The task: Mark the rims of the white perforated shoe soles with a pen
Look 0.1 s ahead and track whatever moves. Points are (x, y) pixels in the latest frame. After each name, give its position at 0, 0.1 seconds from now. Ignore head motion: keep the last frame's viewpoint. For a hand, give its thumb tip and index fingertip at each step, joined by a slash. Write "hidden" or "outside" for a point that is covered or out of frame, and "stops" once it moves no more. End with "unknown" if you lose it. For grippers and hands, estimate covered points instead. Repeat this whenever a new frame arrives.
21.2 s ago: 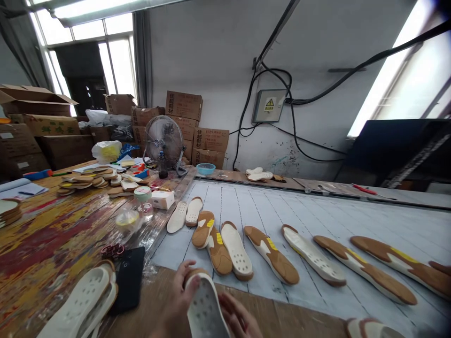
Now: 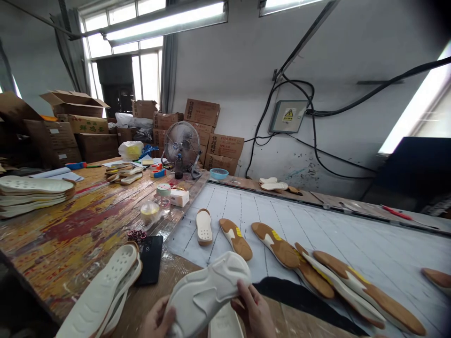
left hand: (178, 304)/(179, 301) (187, 301)/(179, 287)

